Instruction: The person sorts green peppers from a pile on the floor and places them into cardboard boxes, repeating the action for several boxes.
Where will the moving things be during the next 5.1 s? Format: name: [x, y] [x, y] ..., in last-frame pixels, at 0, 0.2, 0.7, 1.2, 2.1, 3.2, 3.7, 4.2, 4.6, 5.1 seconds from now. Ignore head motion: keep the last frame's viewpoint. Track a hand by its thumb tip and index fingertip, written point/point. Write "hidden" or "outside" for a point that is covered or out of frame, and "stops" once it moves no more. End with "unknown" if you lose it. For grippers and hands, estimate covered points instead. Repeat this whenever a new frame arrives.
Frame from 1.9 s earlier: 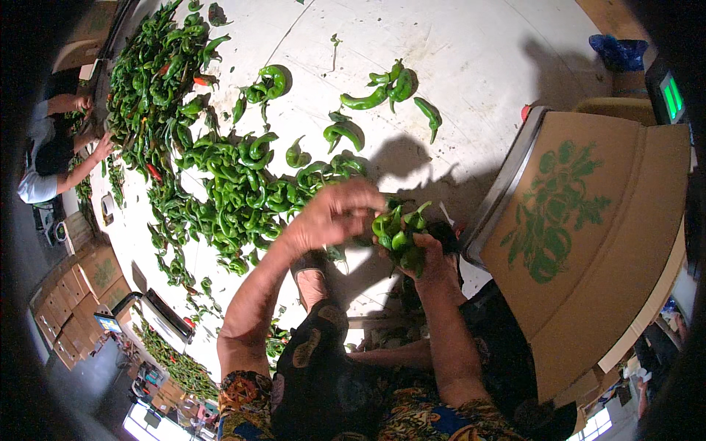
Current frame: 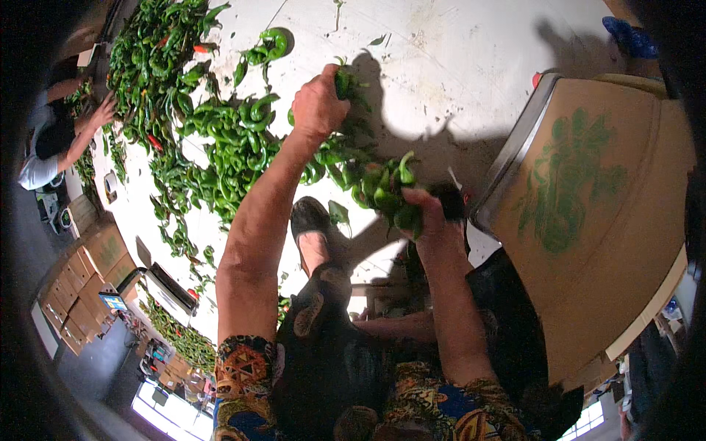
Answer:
bunch of green peppers: [394, 195] [390, 186] [320, 246] [326, 366] [610, 420] hidden hidden hidden hidden hidden
bunch of green peppers: hidden hidden hidden hidden hidden hidden hidden [403, 227] [389, 225] [387, 230]
left hand: [342, 101]/[337, 72] [330, 119]/[325, 97] [251, 273]/[272, 202] [282, 424]/[270, 314] [479, 209]/[457, 109] [297, 58]/[302, 45] [287, 77]/[280, 62] [326, 96]/[323, 62] [293, 60]/[298, 42] [380, 226]/[377, 214]
right hand: [408, 194]/[395, 183] [409, 189]/[369, 159] [372, 280]/[332, 236] outside/[377, 372] outside/[540, 417] [359, 214]/[360, 208] [367, 211]/[363, 203] [409, 191]/[393, 179] [385, 203]/[379, 195] [382, 214]/[370, 198]

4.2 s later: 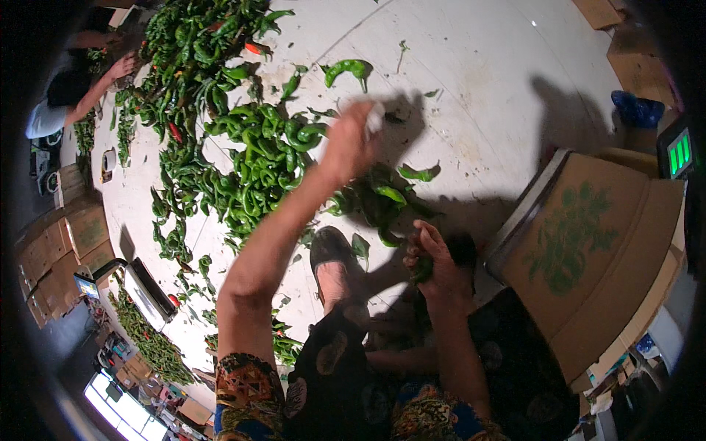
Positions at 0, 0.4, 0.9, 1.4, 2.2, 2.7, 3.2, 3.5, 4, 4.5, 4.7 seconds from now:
bunch of green peppers: [422, 266] [406, 264] [408, 267] [414, 272] [426, 266] [430, 261] [435, 261] [406, 259] [449, 314] [611, 351] [611, 351]
left hand: [370, 135]/[375, 103] [338, 91]/[349, 75] [403, 263]/[403, 252] [369, 201]/[376, 190] [374, 165]/[374, 153] [408, 185]/[411, 168] [396, 215]/[399, 193] [393, 263]/[394, 243] [427, 316]/[439, 271] [603, 353]/[613, 310] [537, 296]/[542, 243]
right hand: [432, 234]/[416, 222] [405, 243]/[399, 235] [406, 252]/[391, 237] [405, 258]/[401, 240] [416, 259]/[413, 250] [419, 257]/[420, 251] [423, 260]/[424, 248] [415, 260]/[409, 234] [454, 342]/[463, 284] [608, 376]/[644, 344] [527, 414]/[541, 399]

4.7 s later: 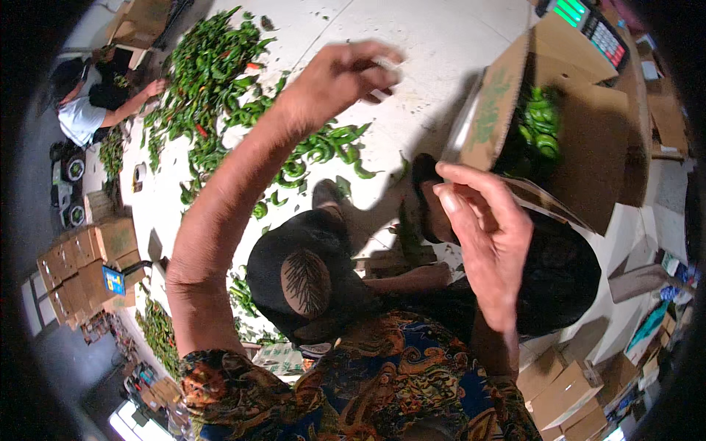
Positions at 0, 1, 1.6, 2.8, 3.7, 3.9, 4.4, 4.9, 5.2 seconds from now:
left hand: [395, 84]/[401, 71] [355, 180]/[353, 161] [346, 181]/[338, 174] [322, 168]/[313, 162] [351, 177]/[354, 172] [304, 128]/[303, 111] [316, 151]/[307, 125] [351, 175]/[356, 159] [351, 171]/[354, 160]
right hand: [465, 194]/[466, 167] [414, 173]/[400, 184] [415, 174]/[400, 185] [362, 192]/[353, 180] [359, 185]/[356, 183] [361, 181]/[357, 184] [363, 177]/[356, 177] [366, 177]/[357, 185] [365, 173]/[358, 177]

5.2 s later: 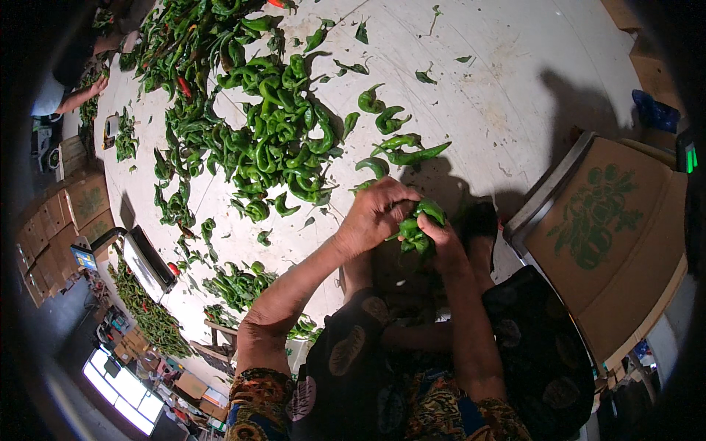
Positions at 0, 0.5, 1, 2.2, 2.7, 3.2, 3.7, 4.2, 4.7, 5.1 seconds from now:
bunch of green peppers: [419, 226] [419, 223] [422, 224] [429, 219] [466, 270] hidden [637, 339] [640, 357] hidden hidden
left hand: [407, 211]/[416, 197] [384, 112]/[378, 85] [404, 131]/[404, 104] [393, 160]/[391, 140] [415, 244]/[434, 196] outside/[661, 342] [644, 328]/[655, 277] [324, 188]/[330, 174] [334, 227]/[335, 214] [361, 192]/[366, 178]
right hand: [422, 213]/[408, 207] [428, 222]/[416, 206] [430, 221]/[418, 206] [436, 215]/[421, 201] [490, 254]/[457, 207] outside/[629, 387] [627, 328]/[644, 301] [563, 400]/[576, 375] [423, 233]/[430, 222] [405, 205]/[423, 186]

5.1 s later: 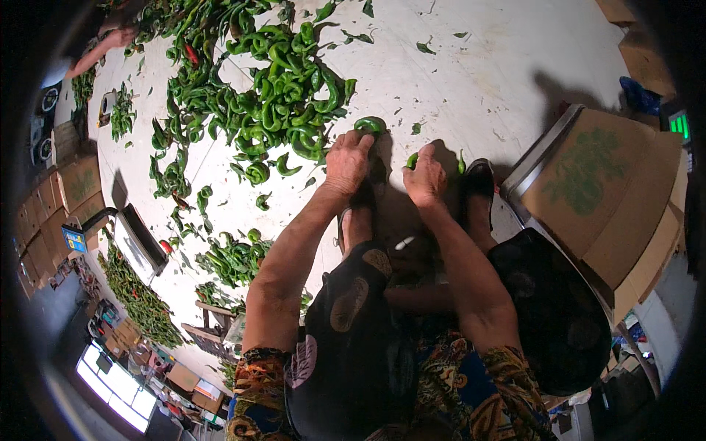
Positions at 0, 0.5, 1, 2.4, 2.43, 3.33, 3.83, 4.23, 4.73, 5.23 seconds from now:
bunch of green peppers: [413, 161] [453, 184] [427, 191] [406, 180] [407, 180] [401, 185] [407, 188] [405, 187] [401, 191] [352, 159]
left hand: [365, 154]/[370, 140] [396, 145]/[393, 139] [350, 114]/[342, 98] [399, 200]/[398, 169] [399, 201]/[397, 170] [356, 158]/[352, 148] [359, 152]/[350, 141] [349, 119]/[339, 93] [316, 192]/[309, 169] [331, 166]/[327, 161]
right hand: [406, 170]/[423, 152] [459, 163]/[452, 156] [428, 198]/[421, 185] [408, 177]/[401, 173] [406, 177]/[398, 173] [401, 183]/[392, 168] [401, 186]/[397, 179] [403, 183]/[393, 178] [399, 188]/[389, 182] [359, 152]/[354, 146]

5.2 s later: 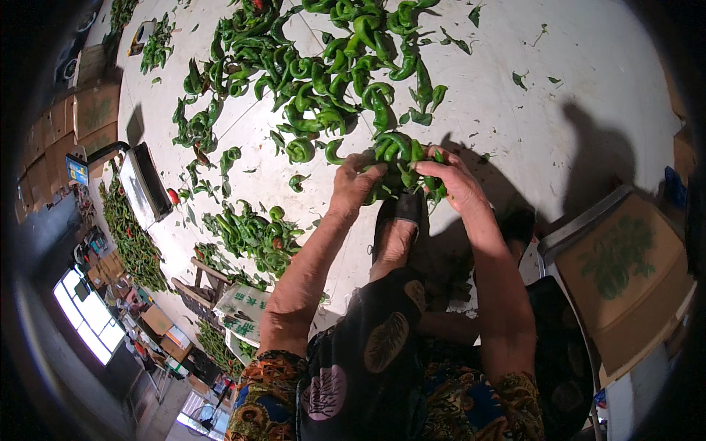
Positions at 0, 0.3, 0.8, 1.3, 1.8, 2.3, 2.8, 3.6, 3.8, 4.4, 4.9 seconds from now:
bunch of green peppers: [406, 168] [401, 174] [411, 180] [557, 388] hidden [621, 393] hidden hidden hidden hidden hidden
left hand: [382, 168]/[376, 159] [391, 173]/[391, 163] [408, 186]/[404, 148] [570, 383]/[623, 290] unknown
right hand: [419, 165]/[413, 155] [409, 171]/[412, 167] [426, 197]/[438, 185] [536, 405]/[564, 382] unknown

